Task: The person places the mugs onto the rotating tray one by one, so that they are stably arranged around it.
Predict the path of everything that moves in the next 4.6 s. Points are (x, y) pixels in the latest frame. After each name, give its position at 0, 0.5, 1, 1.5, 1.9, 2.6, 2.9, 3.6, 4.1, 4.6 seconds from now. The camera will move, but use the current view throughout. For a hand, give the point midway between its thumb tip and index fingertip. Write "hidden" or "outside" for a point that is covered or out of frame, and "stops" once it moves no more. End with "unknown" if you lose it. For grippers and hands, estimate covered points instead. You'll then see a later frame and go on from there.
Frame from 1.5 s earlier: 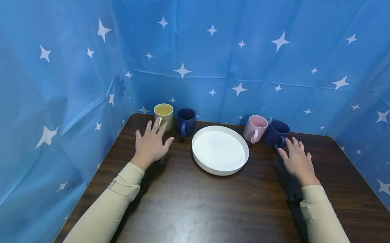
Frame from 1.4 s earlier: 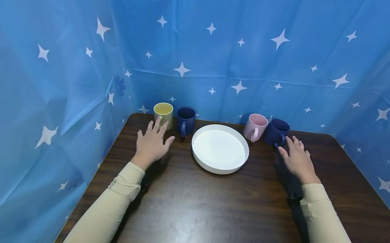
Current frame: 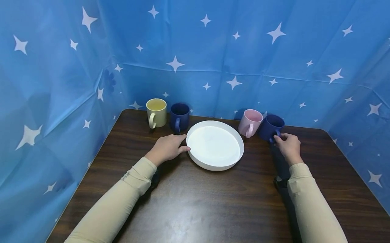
dark blue mug: (272, 128) (271, 128) (274, 127) (281, 121) (284, 115) (274, 110) (268, 109) (254, 108) (240, 111) (229, 114)
right hand: (267, 134) (266, 135) (269, 134) (277, 129) (280, 125) (274, 119) (269, 118) (256, 117) (245, 119) (237, 122)

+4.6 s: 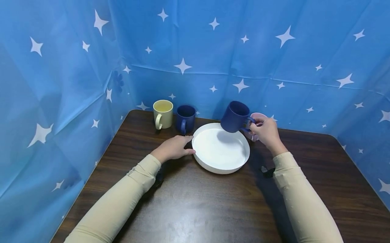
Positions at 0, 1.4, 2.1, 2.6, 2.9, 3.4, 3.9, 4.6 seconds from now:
dark blue mug: (235, 117) (219, 125) stops
right hand: (243, 125) (228, 127) (227, 128) (229, 127) (228, 127) (249, 126) (246, 131) (246, 131)

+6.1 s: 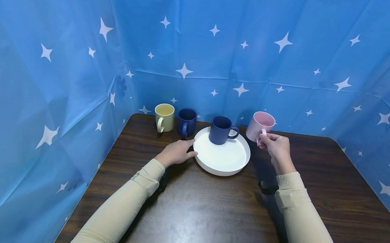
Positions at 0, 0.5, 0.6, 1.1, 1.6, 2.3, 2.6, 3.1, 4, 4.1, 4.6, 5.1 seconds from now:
pink mug: (260, 127) (256, 134) (254, 134) (245, 138) (241, 141) stops
right hand: (251, 134) (248, 141) (247, 142) (239, 146) (235, 148) (231, 150) stops

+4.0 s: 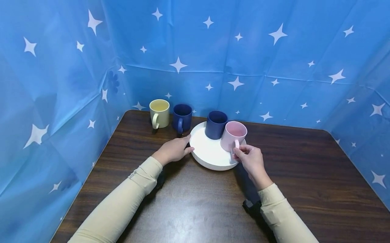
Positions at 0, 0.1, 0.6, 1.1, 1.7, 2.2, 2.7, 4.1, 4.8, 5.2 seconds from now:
left hand: (188, 140) (188, 140) (188, 140) (188, 140) (188, 140) (188, 140) (188, 140) (152, 121) stops
right hand: (227, 147) (227, 147) (226, 147) (226, 147) (235, 147) stops

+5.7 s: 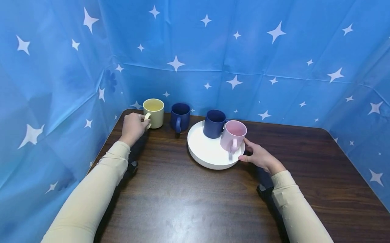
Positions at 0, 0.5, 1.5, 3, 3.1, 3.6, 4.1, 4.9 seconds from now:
yellow mug: (154, 113) (148, 110) (158, 108) (201, 133) (203, 135) (212, 142) (215, 144) (218, 145)
left hand: (148, 120) (141, 117) (146, 117) (183, 136) (185, 137) (192, 142) (196, 143) (199, 144)

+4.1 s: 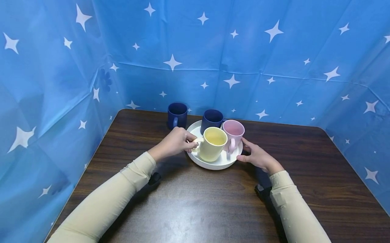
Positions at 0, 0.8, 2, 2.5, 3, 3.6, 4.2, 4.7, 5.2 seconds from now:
yellow mug: (213, 144) (216, 145) (219, 146) (218, 147) (224, 145) stops
left hand: (193, 144) (196, 144) (199, 147) (199, 148) (195, 143) (183, 130) (183, 136) (184, 139) (184, 143)

